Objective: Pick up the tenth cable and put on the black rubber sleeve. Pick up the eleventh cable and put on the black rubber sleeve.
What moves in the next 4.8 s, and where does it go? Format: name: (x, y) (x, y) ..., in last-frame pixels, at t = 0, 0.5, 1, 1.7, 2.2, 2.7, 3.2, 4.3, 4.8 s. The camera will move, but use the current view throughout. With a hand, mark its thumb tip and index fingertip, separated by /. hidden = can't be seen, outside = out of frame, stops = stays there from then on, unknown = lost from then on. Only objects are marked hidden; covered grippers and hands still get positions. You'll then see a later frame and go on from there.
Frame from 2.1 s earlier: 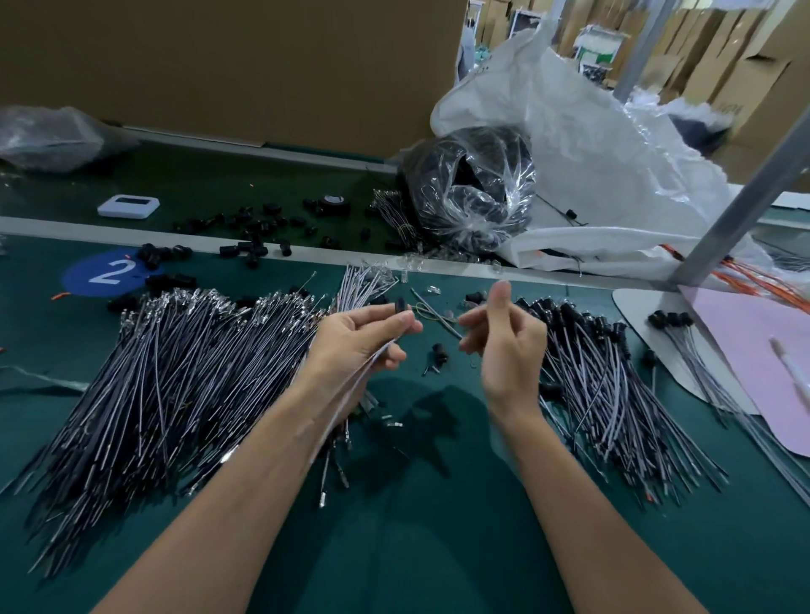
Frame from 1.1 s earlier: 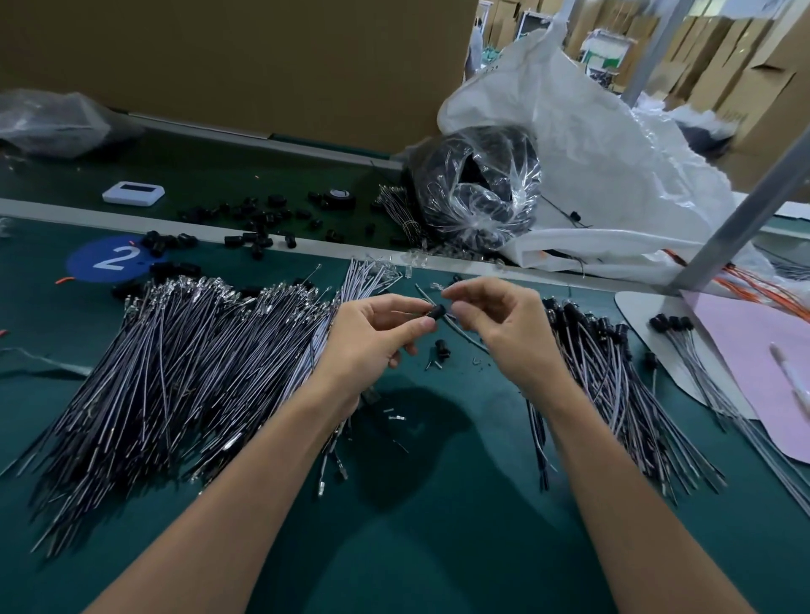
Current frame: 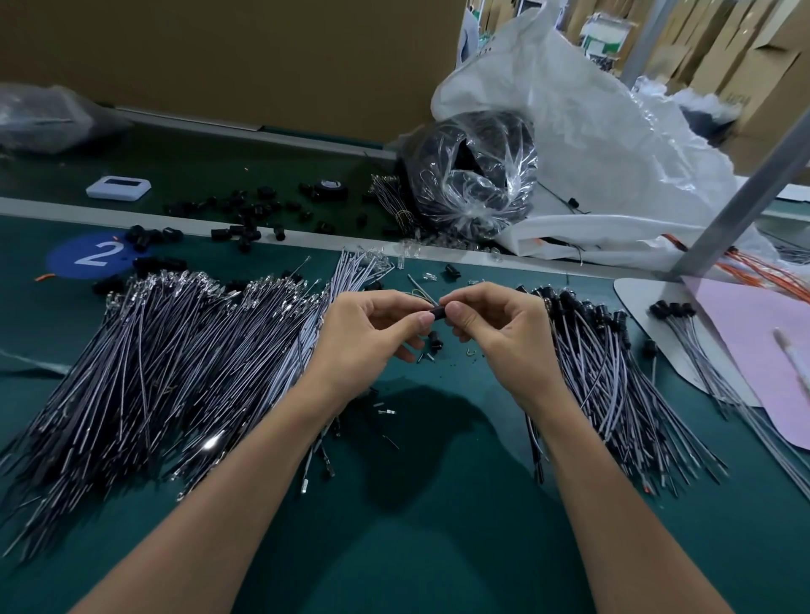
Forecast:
cable pair with black rubber sleeve: (437, 313) (442, 316) (440, 325) (450, 302) (675, 295) hidden hidden hidden hidden
thin grey cable: hidden hidden hidden hidden hidden hidden (358, 414) (467, 329) (464, 330)
left hand: (428, 318)/(434, 309) (433, 320)/(439, 311) (433, 328)/(440, 321) (443, 296)/(456, 298) (328, 235)/(369, 260) (383, 324)/(366, 330) (414, 333)/(410, 327) (284, 321)/(282, 314) (297, 344)/(315, 351)
right hand: (444, 306)/(441, 300) (447, 312)/(451, 309) (444, 327)/(447, 316) (456, 291)/(457, 302) (672, 255)/(666, 257) (458, 262)/(457, 294) (419, 298)/(413, 317) (477, 290)/(462, 282) (467, 293)/(453, 288)

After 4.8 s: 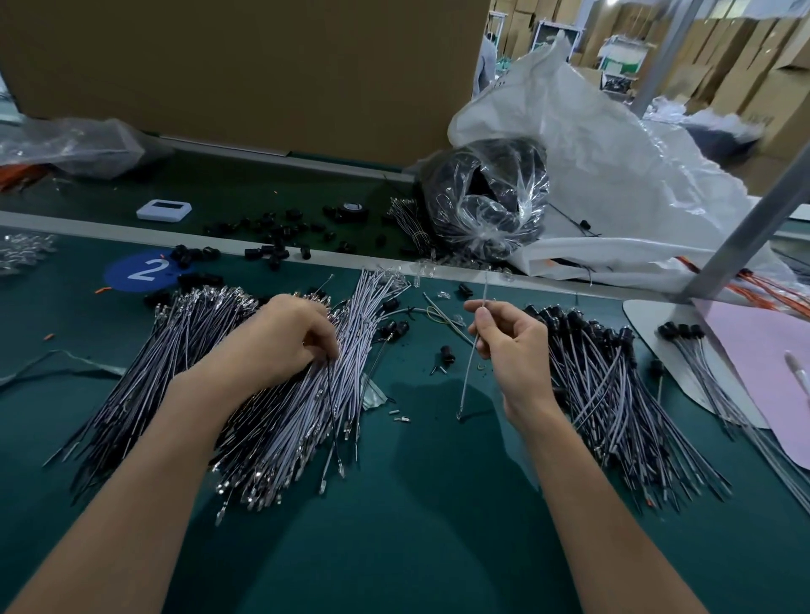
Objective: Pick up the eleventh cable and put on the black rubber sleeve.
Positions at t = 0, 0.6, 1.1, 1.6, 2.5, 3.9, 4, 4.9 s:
thin grey cable: (475, 346) (472, 343) (479, 326) (488, 329) (443, 310) (432, 327) (436, 327) (446, 319)
thin black cable: hidden (316, 310) (464, 322) (483, 327) (439, 307) (435, 326) (437, 325) (443, 321)
black rubber sleeve: hidden hidden hidden hidden hidden hidden (321, 241) (393, 311)
left hand: (321, 355)/(337, 362) (331, 302)/(338, 291) (461, 344)/(462, 345) (469, 360)/(469, 340) (438, 315)/(442, 310) (294, 257)/(307, 261) (319, 247)/(324, 246) (397, 323)/(404, 297)
right hand: (478, 311)/(465, 306) (473, 311)/(459, 307) (485, 298)/(474, 297) (494, 299)/(483, 299) (448, 312)/(440, 314) (443, 332)/(438, 329) (446, 329)/(441, 326) (457, 318)/(454, 317)

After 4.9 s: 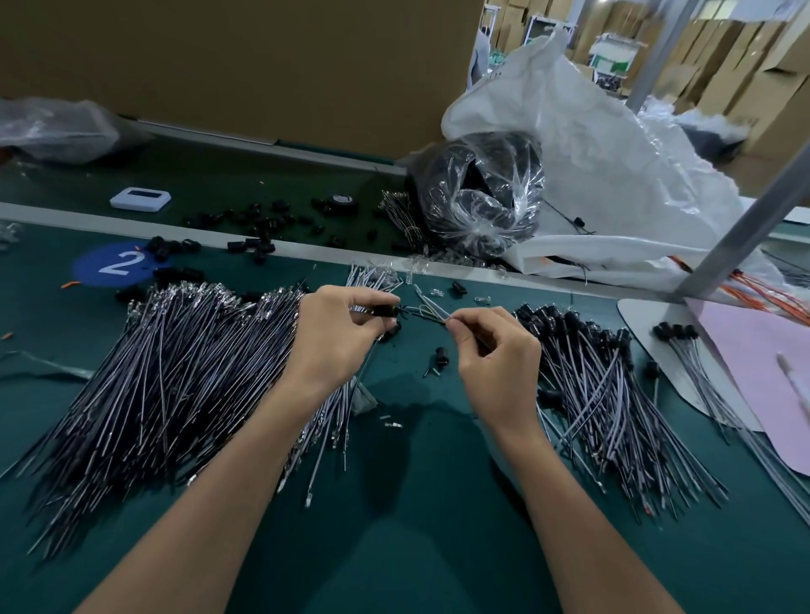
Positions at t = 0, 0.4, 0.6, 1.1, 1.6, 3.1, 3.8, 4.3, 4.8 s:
thin grey cable: (440, 319) (436, 325) (440, 323) (437, 320) (443, 318) (410, 284) (446, 390) (451, 378) (437, 376)
thin black cable: (438, 322) (431, 325) (436, 324) (436, 321) (439, 320) (410, 289) (453, 390) (456, 383) (444, 381)
black rubber sleeve: (385, 310) (401, 326) (406, 317) (420, 315) (394, 298) (460, 301) (433, 336) (426, 326) (416, 318)
left hand: (389, 323)/(396, 296) (406, 341)/(412, 310) (412, 333)/(408, 310) (407, 324)/(413, 307) (382, 307)/(388, 297) (343, 280)/(353, 284) (422, 324)/(435, 314) (421, 320)/(429, 303) (409, 306)/(416, 295)
right hand: (452, 319)/(449, 317) (447, 323)/(443, 323) (451, 321)/(446, 322) (443, 322)/(438, 323) (456, 320)/(453, 311) (462, 310)/(466, 301) (428, 326)/(435, 317) (420, 336)/(412, 337) (415, 339)/(410, 339)

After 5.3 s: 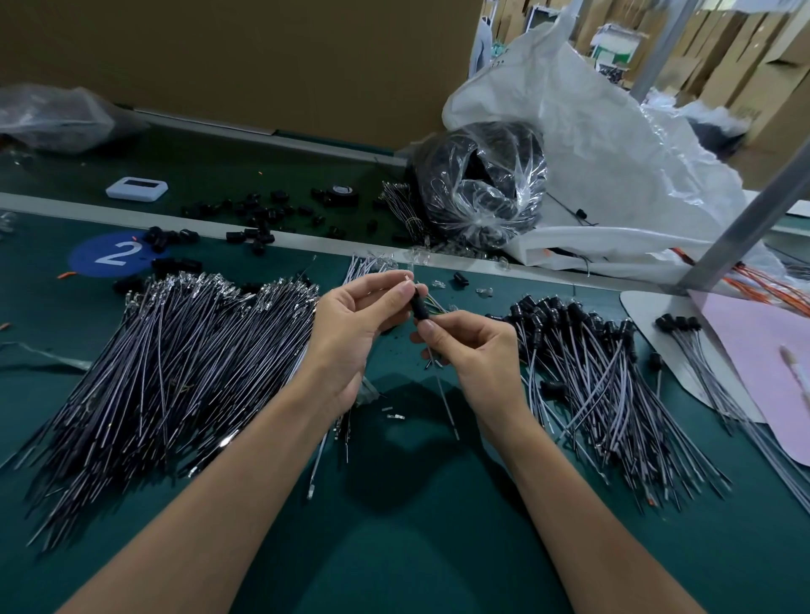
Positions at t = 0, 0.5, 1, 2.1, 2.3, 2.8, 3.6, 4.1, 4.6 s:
thin grey cable: (439, 380) (440, 377) (439, 378) (431, 383) (426, 386) (443, 386) (442, 380) (422, 375) (357, 375)
thin black cable: (432, 339) (430, 340) (429, 340) (421, 341) (419, 342) (437, 351) (439, 352) (421, 352) (362, 374)
black rubber sleeve: (419, 306) (416, 304) (416, 307) (413, 308) (415, 311) (428, 304) (438, 300) (426, 283) (416, 305)
left hand: (411, 289)/(414, 278) (406, 290)/(407, 280) (411, 291)/(412, 283) (411, 294)/(412, 286) (419, 297)/(417, 288) (432, 312)/(425, 290) (443, 324)/(445, 287) (439, 305)/(440, 284) (420, 319)/(417, 310)
right hand: (418, 325)/(414, 325) (418, 324)/(414, 326) (415, 328)/(413, 329) (411, 331)/(409, 328) (410, 330)/(409, 328) (422, 323)/(419, 326) (423, 318)/(418, 329) (408, 329)/(408, 344) (485, 277)/(470, 272)

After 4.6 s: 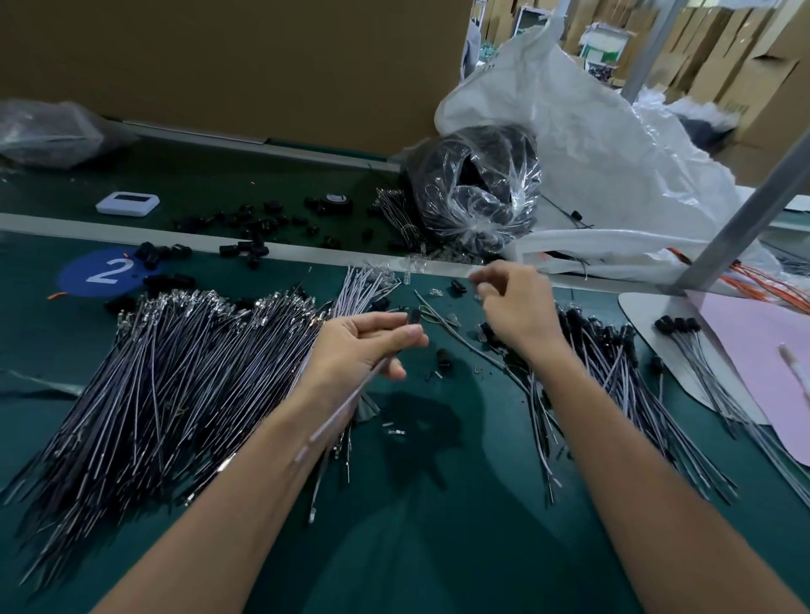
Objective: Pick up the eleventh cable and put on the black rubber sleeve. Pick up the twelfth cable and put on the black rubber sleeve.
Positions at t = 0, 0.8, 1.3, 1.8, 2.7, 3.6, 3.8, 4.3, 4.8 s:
thin grey cable: (356, 391) (405, 327) (425, 341) (436, 352) (708, 367) hidden hidden hidden hidden
thin black cable: (361, 390) (405, 329) (425, 343) (436, 353) (712, 370) hidden hidden hidden hidden
black rubber sleeve: (414, 318) (418, 321) (433, 340) (443, 352) (697, 295) hidden hidden hidden hidden
thin grey cable: hidden hidden hidden hidden hidden (354, 369) (409, 338) (506, 359) (464, 349)
left hand: (419, 332)/(415, 322) (419, 334)/(420, 320) (435, 354)/(435, 336) (440, 362)/(443, 343) (322, 256)/(363, 281) (284, 264)/(329, 285) (307, 262)/(322, 266) (233, 346)/(242, 345) (422, 353)/(444, 354)
right hand: (482, 285)/(467, 279) (460, 283)/(449, 286) (437, 333)/(441, 328) (448, 352)/(450, 345) (696, 266)/(689, 274) (359, 352)/(362, 374) (412, 299)/(407, 314) (492, 303)/(487, 315) (459, 325)/(455, 329)

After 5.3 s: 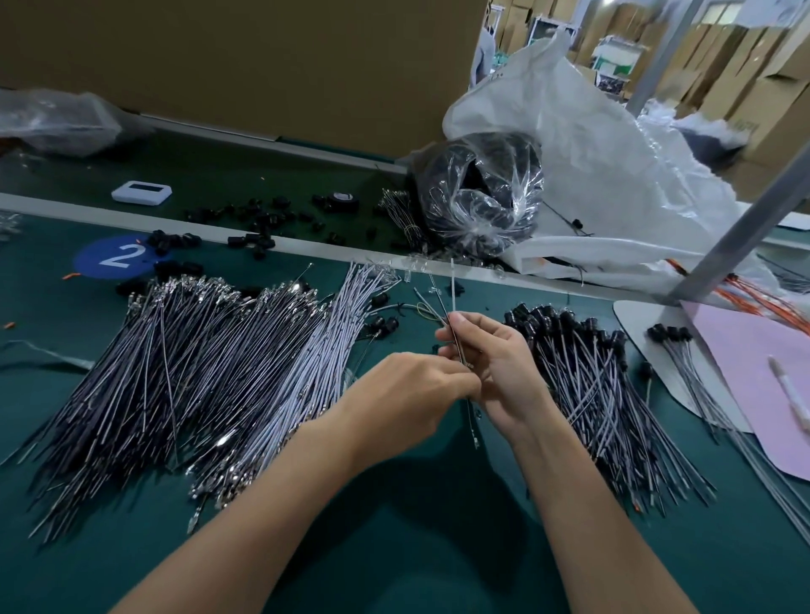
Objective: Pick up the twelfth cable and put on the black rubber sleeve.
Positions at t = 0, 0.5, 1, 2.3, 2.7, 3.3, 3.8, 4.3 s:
thin grey cable: (459, 348) (450, 315) (444, 317) (446, 318) (451, 314) stops
thin black cable: (461, 356) (445, 322) stops
black rubber sleeve: hidden hidden (323, 240) (399, 309) (400, 311) (406, 318) (408, 316) (410, 311)
left hand: (439, 386)/(463, 396) (284, 244)/(279, 244) (334, 235)/(330, 219) (404, 321)/(411, 302) (405, 324)/(413, 302) (410, 332)/(419, 310) (407, 329)/(416, 308) (410, 323)/(410, 302)

